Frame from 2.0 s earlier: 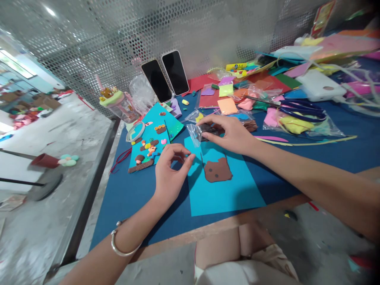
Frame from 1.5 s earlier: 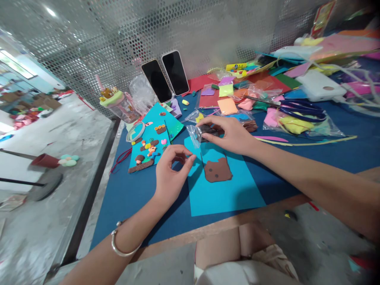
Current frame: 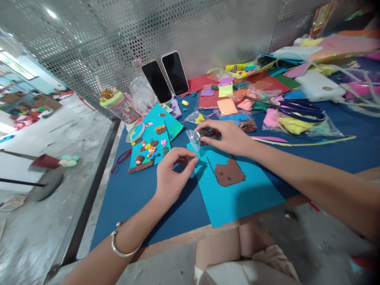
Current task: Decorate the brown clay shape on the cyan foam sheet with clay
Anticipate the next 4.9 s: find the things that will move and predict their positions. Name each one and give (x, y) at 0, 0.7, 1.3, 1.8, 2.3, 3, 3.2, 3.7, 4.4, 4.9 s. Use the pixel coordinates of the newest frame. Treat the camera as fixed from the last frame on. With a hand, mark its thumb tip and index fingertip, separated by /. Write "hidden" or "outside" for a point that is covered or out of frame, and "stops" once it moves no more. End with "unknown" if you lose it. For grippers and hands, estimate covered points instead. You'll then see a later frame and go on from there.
cyan foam sheet with brown clay shape: (232, 178) (233, 178) (232, 174) (226, 167) stops
left hand: (198, 159)/(196, 157) (217, 182)/(216, 183) (248, 254)/(243, 249) (247, 245)/(232, 231) (218, 176)/(217, 176) (217, 164)/(219, 165) (217, 165)/(221, 164) (217, 167)/(220, 167) (213, 167)/(218, 164) (209, 171)/(217, 168)

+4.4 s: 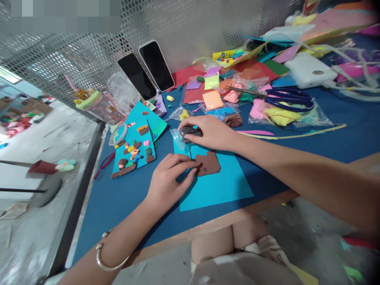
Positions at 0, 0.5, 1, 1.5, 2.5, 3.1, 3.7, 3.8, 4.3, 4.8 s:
small clear bag of dark brown clay: (185, 135) (187, 133) (187, 134) (188, 134) (180, 146) (179, 146) (181, 134) (181, 133) (181, 134) (183, 130)
small pinch of dark brown clay: hidden hidden hidden hidden hidden hidden (156, 145) (153, 144) (174, 152) (171, 153)
left hand: (195, 169)/(201, 165) (192, 174)/(200, 169) (191, 174)/(199, 171) (191, 175)/(199, 172) (176, 151)/(175, 149) (172, 150)/(171, 153) (159, 145)/(162, 148) (155, 145)/(163, 151) (176, 153)/(173, 153) (175, 153)/(175, 159)
right hand: (188, 137)/(179, 132) (189, 136)/(181, 132) (189, 135)/(181, 132) (189, 135)/(181, 131) (182, 149)/(174, 145) (182, 149)/(175, 145) (184, 137)/(179, 132) (185, 137)/(179, 131) (185, 138)/(179, 134) (188, 137)/(179, 126)

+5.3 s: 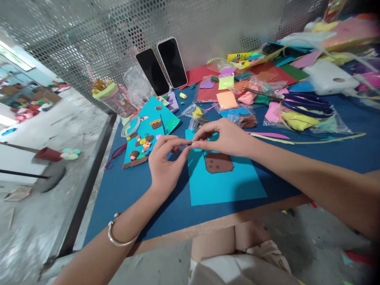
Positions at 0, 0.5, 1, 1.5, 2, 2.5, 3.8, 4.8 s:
small pinch of dark brown clay: (191, 144) (193, 144) (194, 145) (199, 131) stops
left hand: (190, 145)/(190, 144) (193, 146)/(194, 142) (190, 148)/(192, 150) (198, 154)/(197, 161) (199, 154)/(205, 154) (207, 159)/(205, 162) (223, 163)/(222, 160) (219, 157)/(221, 160)
right hand: (191, 148)/(192, 148) (192, 145)/(193, 147) (194, 147)/(198, 147) (197, 133)/(200, 134) (198, 133)/(200, 134) (197, 134)/(200, 135) (200, 131)/(201, 132) (200, 129)/(201, 131)

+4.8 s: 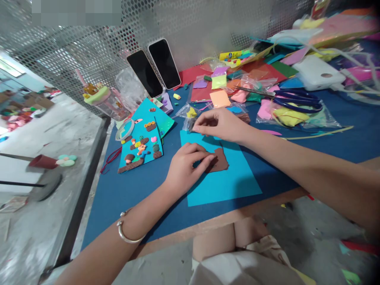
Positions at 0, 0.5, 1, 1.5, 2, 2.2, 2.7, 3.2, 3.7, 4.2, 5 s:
small pinch of dark brown clay: (192, 130) (192, 129) (192, 129) (193, 130) (194, 130) (194, 129) (194, 131) (194, 139) (196, 131) stops
left hand: (214, 157)/(216, 159) (215, 167)/(219, 167) (212, 167)/(219, 166) (212, 166)/(220, 164) (212, 166)/(220, 165) (213, 168)/(221, 166) (200, 148)/(206, 143) (194, 141)/(194, 140) (194, 145)/(196, 147) (207, 152)/(209, 153) (216, 161)/(215, 160)
right hand: (193, 130)/(194, 131) (194, 130)/(195, 132) (193, 130)/(195, 132) (194, 131)/(195, 132) (195, 131)/(195, 132) (195, 130)/(196, 132) (194, 132)/(195, 134) (194, 141)/(196, 144) (196, 134)/(198, 134) stops

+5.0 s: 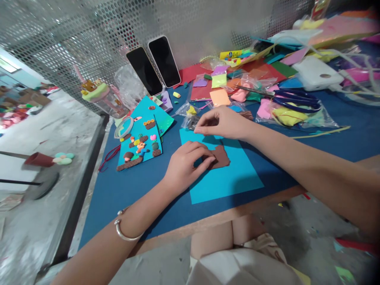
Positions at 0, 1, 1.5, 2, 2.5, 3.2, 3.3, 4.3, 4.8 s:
left hand: (215, 159)/(214, 159) (207, 160)/(217, 157) (205, 162)/(217, 156) (206, 164)/(217, 160) (206, 165)/(215, 161) (193, 141)/(194, 135) (193, 140)/(193, 133) (189, 141)/(191, 144) (204, 148)/(209, 148)

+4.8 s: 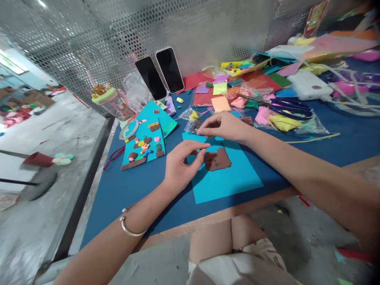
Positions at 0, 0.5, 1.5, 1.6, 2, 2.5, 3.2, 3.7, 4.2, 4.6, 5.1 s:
small pinch of dark brown clay: (198, 133) (198, 132) (198, 132) (198, 132) (198, 133) (199, 134) (199, 135) (205, 126) (223, 132) (224, 153) (220, 160)
left hand: (206, 149)/(211, 149) (214, 154)/(216, 155) (218, 160)/(223, 157) (215, 160)/(223, 156) (213, 162)/(220, 159) (213, 165)/(221, 160) (213, 164)/(220, 161) (201, 155)/(214, 152) (200, 156)/(213, 155) (200, 155)/(213, 154) (201, 156)/(213, 158)
right hand: (197, 134)/(198, 136) (198, 134)/(199, 135) (198, 134)/(201, 136) (198, 134)/(201, 136) (198, 134)/(200, 136) (198, 137)/(199, 137) (200, 138)/(200, 137) (204, 129)/(204, 129) (219, 136)/(225, 135) (225, 155)/(225, 155) (223, 163)/(218, 161)

